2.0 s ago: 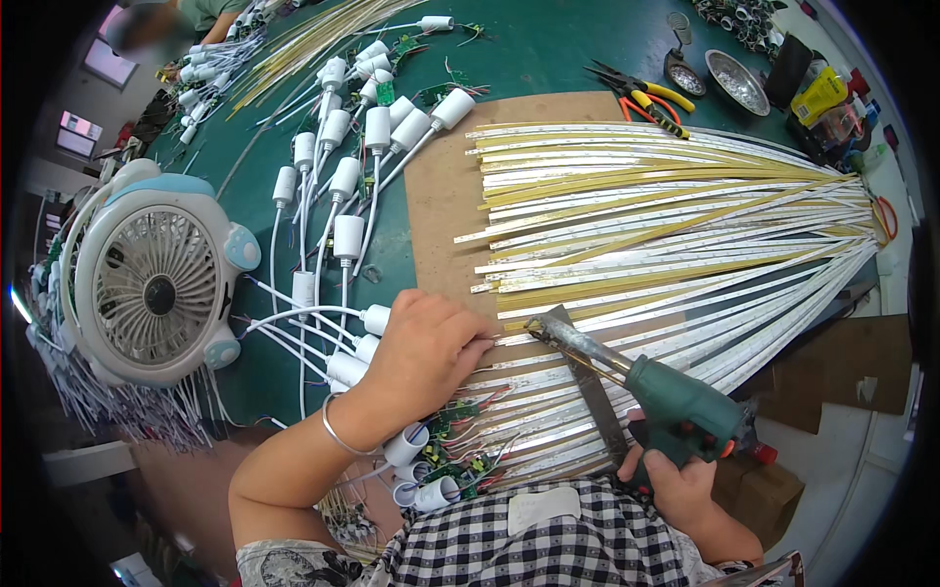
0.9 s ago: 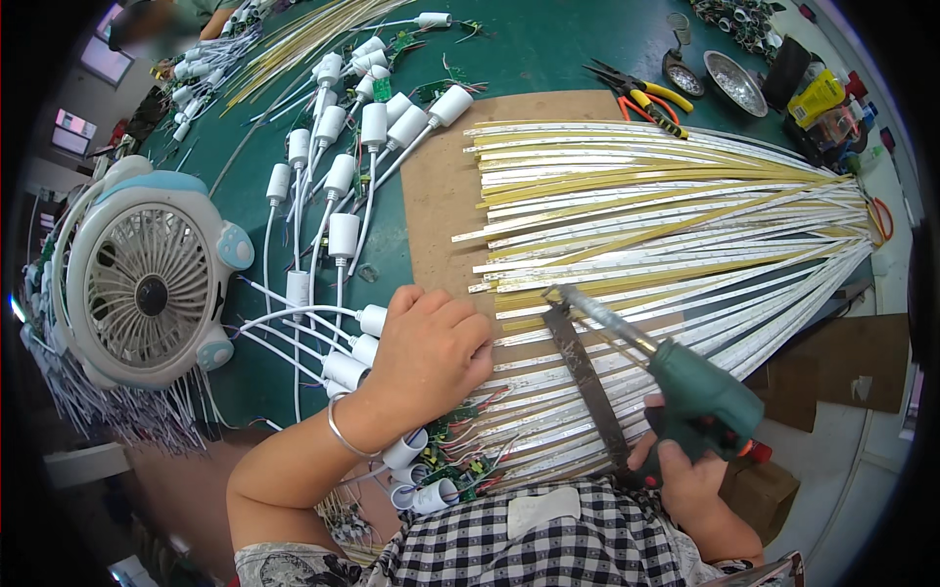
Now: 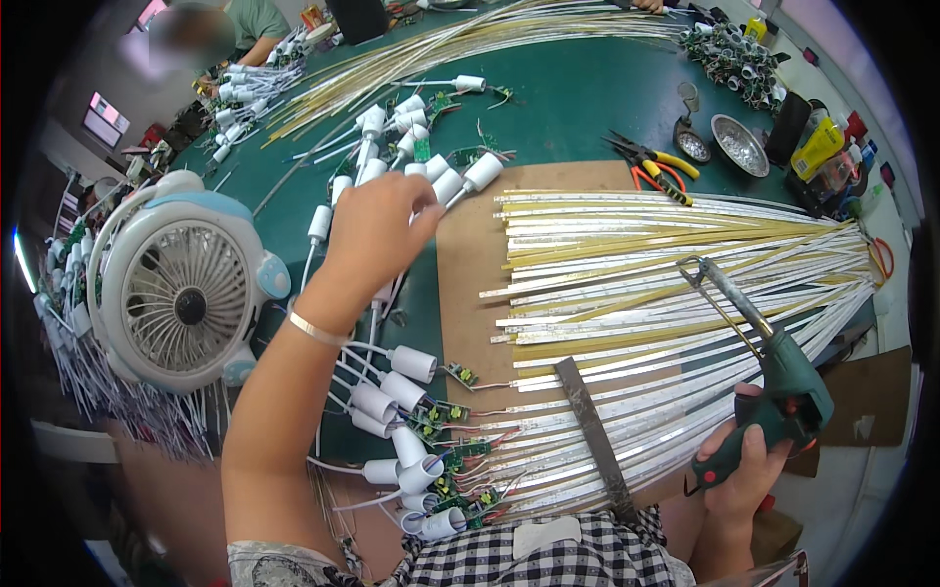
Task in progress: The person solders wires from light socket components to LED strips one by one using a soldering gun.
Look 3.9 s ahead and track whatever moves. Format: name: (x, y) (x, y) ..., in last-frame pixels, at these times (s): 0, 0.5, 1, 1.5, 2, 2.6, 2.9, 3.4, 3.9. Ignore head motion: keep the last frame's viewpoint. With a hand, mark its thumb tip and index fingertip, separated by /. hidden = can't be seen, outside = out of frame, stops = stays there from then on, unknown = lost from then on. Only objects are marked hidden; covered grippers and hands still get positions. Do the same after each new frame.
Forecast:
green soldering gun: (787, 382) (785, 382) (780, 374) (776, 378) (737, 405) (692, 441) (685, 448) (674, 456) (678, 448)
white wired light socket: (483, 172) (468, 126) (459, 366) (439, 345) (435, 343) (432, 338) (433, 338) (432, 336) (425, 334)
left hand: (438, 218)/(429, 210) (466, 159)/(449, 131) (412, 366)/(450, 346) (530, 359)/(533, 343) (499, 401)/(507, 394) (486, 407)/(491, 403) (480, 412)/(483, 408) (480, 411)/(490, 404) (494, 392)/(498, 389)
right hand: (752, 428)/(765, 384) (751, 425)/(764, 383) (750, 418)/(758, 379) (739, 428)/(745, 385) (706, 454)/(713, 408) (665, 489)/(667, 445) (659, 494)/(660, 449) (648, 505)/(653, 456) (653, 496)/(658, 449)

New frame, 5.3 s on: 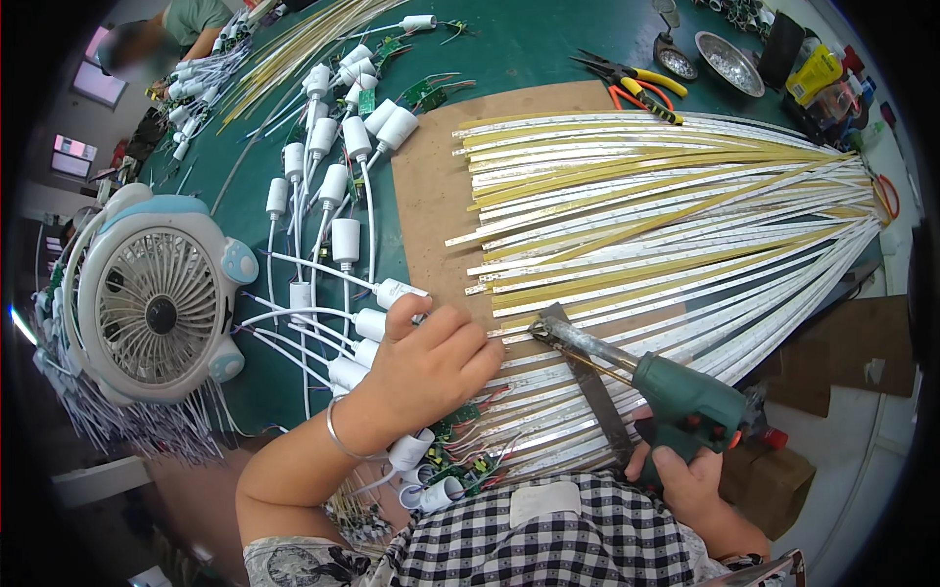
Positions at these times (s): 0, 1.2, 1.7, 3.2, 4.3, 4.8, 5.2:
green soldering gun: (683, 396) (663, 406) (658, 405) (668, 400) stops
right hand: (655, 451)/(658, 400) (634, 463)/(641, 411) (631, 463)/(635, 413) (641, 454)/(639, 416) (645, 453)/(647, 411) stops

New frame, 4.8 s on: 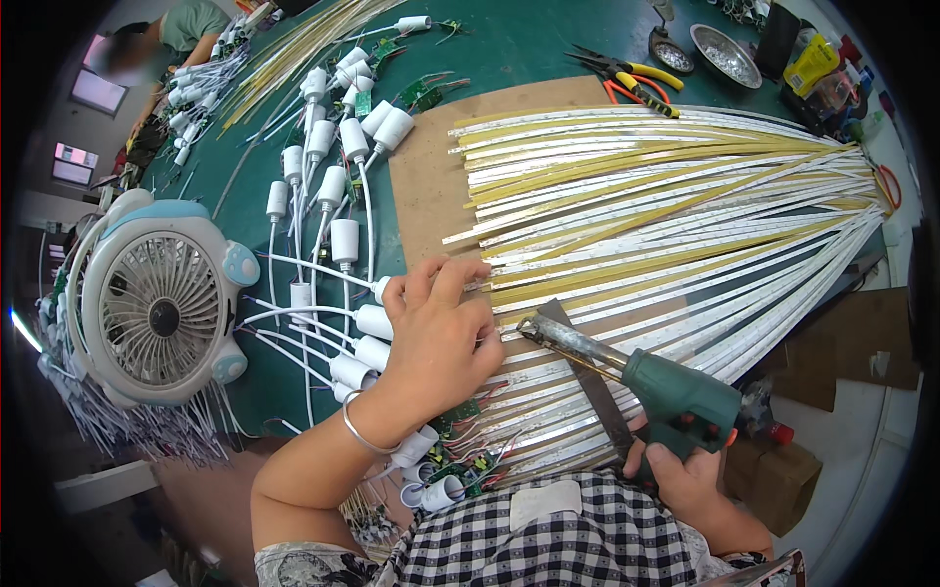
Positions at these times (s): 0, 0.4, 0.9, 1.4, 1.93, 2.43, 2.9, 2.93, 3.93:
green soldering gun: (676, 393) (676, 393) (661, 403) (653, 405) (658, 405) (657, 404) (654, 404) (654, 404) (668, 403)
right hand: (648, 450)/(651, 406) (648, 450)/(650, 405) (634, 460)/(634, 419) (630, 458)/(628, 431) (632, 463)/(632, 421) (633, 460)/(630, 427) (630, 455)/(626, 437) (630, 455)/(627, 436) (641, 462)/(642, 408)

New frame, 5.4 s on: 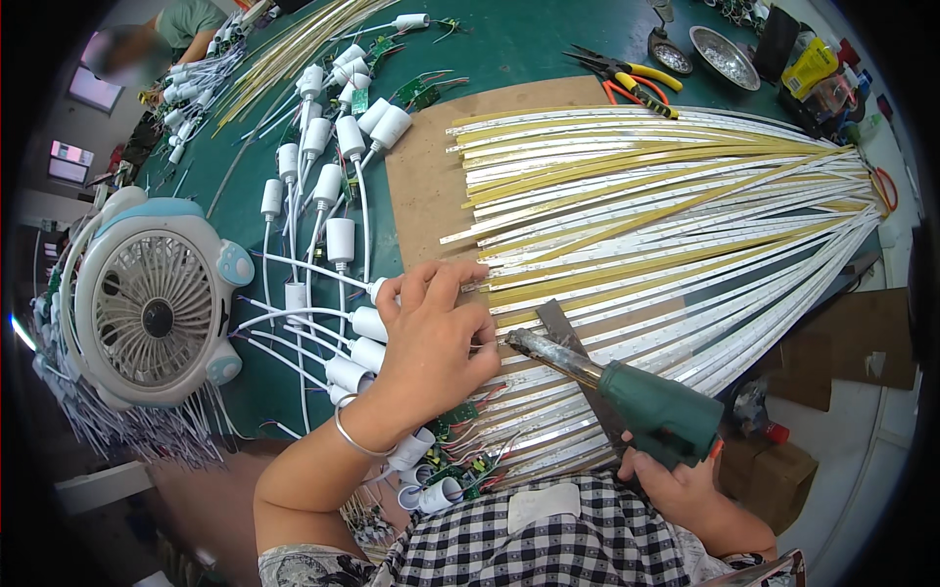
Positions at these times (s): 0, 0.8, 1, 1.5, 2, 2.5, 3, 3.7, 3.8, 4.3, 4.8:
green soldering gun: (656, 408) (658, 412) (661, 412) (661, 407) (741, 321) (738, 301) (726, 252) (711, 237) (707, 250) (726, 280) (827, 301)
flat metal file: (590, 389) (590, 389) (590, 389) (590, 389) (590, 389) (590, 389) (590, 389) (590, 389) (590, 389) (590, 389) (619, 363)
white wired light socket: (380, 291) (379, 290) (380, 291) (381, 291) (377, 294) (377, 295) (390, 317) (410, 351) (411, 355) (393, 356) (393, 356)
left hand: (480, 345)/(477, 345) (481, 344)/(478, 345) (481, 345)/(478, 344) (483, 345)/(479, 347) (481, 344)/(478, 342) (483, 342)/(478, 342) (432, 325)/(433, 309) (439, 369)/(453, 350) (439, 375)/(453, 356) (515, 379)/(534, 358) (559, 299)/(592, 289)
right hand: (632, 463)/(629, 429) (637, 466)/(631, 428) (638, 464)/(635, 425) (636, 463)/(633, 423) (714, 376)/(716, 322) (721, 364)/(708, 311) (712, 310)/(703, 263) (692, 287)/(687, 242) (687, 306)/(686, 257) (712, 324)/(702, 281) (809, 333)/(801, 290)

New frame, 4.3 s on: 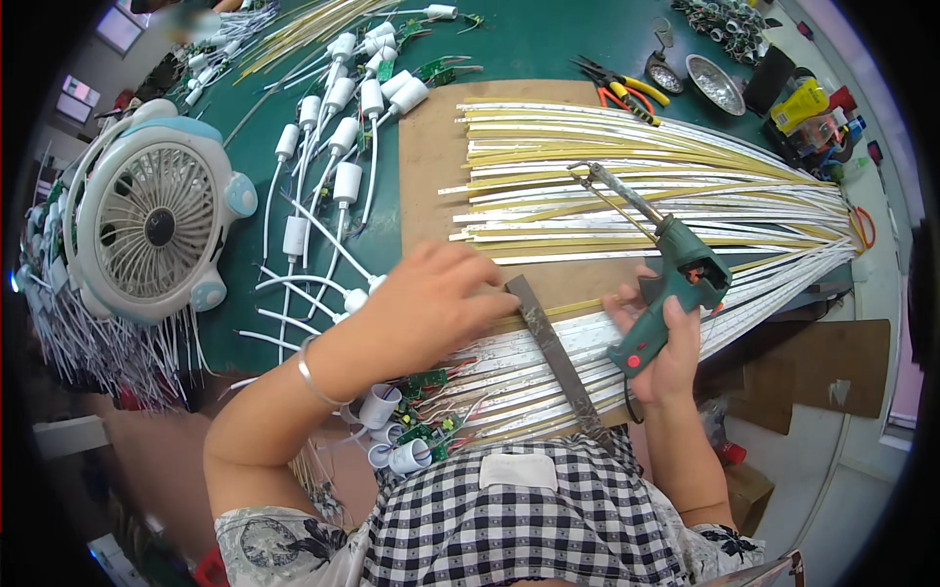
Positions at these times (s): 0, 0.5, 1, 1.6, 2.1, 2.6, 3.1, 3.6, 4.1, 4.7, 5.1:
green soldering gun: (687, 261) (785, 292) (786, 283) (761, 277) (741, 273) (739, 275) (741, 275) stops
flat metal file: (560, 362) (583, 320) (625, 246) (618, 229) stops
white LED strip with yellow backing: (570, 305) (570, 305) (570, 305) (570, 305) (577, 297) (583, 285) (586, 293) (586, 293) (586, 293) (586, 293) hidden
white LED strip with yellow backing: (566, 258) (566, 258) (566, 258) (565, 277) (564, 277) (564, 277) (568, 274) (571, 267) (564, 285) stops
left hand: (486, 324)/(506, 306) (534, 256)/(564, 250) (560, 177)/(585, 164) (485, 289)/(481, 276) (485, 320)/(481, 307) (488, 310)/(481, 302) (482, 281)/(475, 271) (475, 272)/(470, 265) (480, 273)/(479, 264) (482, 266)/(481, 262) (482, 265)/(477, 263)
right hand: (673, 298)/(666, 263) (767, 317)/(760, 282) (768, 313)/(763, 275) (742, 319)/(734, 276) (723, 316)/(713, 275) (722, 316)/(710, 275) (725, 315)/(714, 274) (723, 317)/(712, 277) (724, 317)/(714, 277) stops

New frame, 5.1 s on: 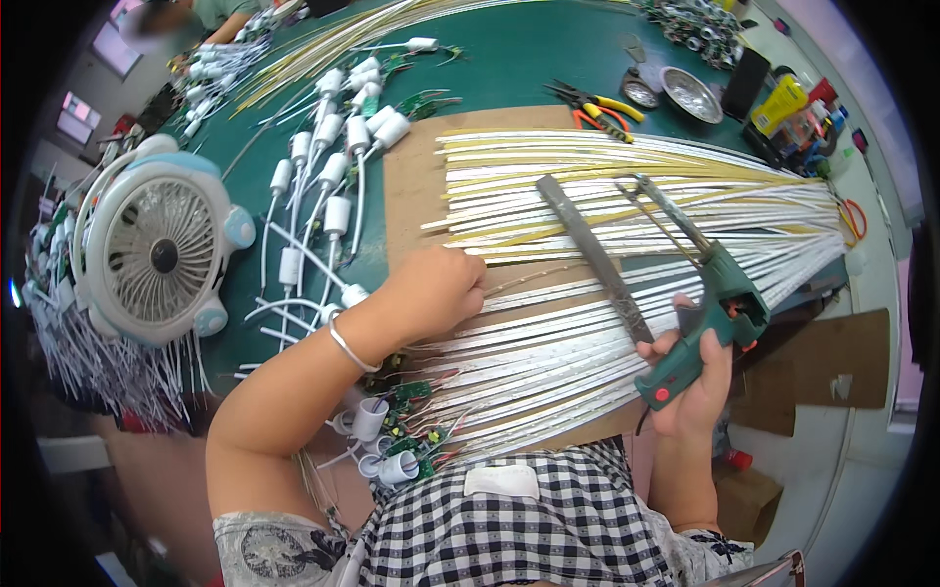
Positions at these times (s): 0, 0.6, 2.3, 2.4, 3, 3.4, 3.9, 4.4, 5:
green soldering gun: (728, 292) (724, 289) (712, 272) (704, 266) (773, 307) (765, 295) (747, 281) (723, 254) (721, 273)
flat metal file: (595, 254) (595, 254) (595, 254) (595, 254) (610, 282) (556, 272) (539, 265) stops
white wired light socket: (392, 129) (392, 129) (392, 129) (392, 129) (392, 129) (392, 129) (392, 129) (400, 126) (427, 263)
white wired light socket: (379, 120) (379, 120) (379, 120) (379, 120) (379, 120) (379, 120) (379, 120) (381, 112) (393, 157)
white LED strip with yellow backing: (552, 270) (540, 296) stops
left hand: (472, 291)/(467, 290) (464, 289)/(470, 278) (504, 368)/(501, 281) (504, 366)/(501, 279) (572, 247)/(587, 232) (506, 262)/(525, 239) (410, 184)/(425, 160) (405, 137)/(395, 119) (429, 299)/(459, 272)
right hand: (712, 331)/(705, 292) (709, 325)/(701, 287) (702, 319)/(690, 280) (694, 313)/(682, 273) (758, 333)/(742, 299) (752, 328)/(739, 291) (729, 319)/(722, 280) (710, 301)/(700, 258) (704, 319)/(697, 281)

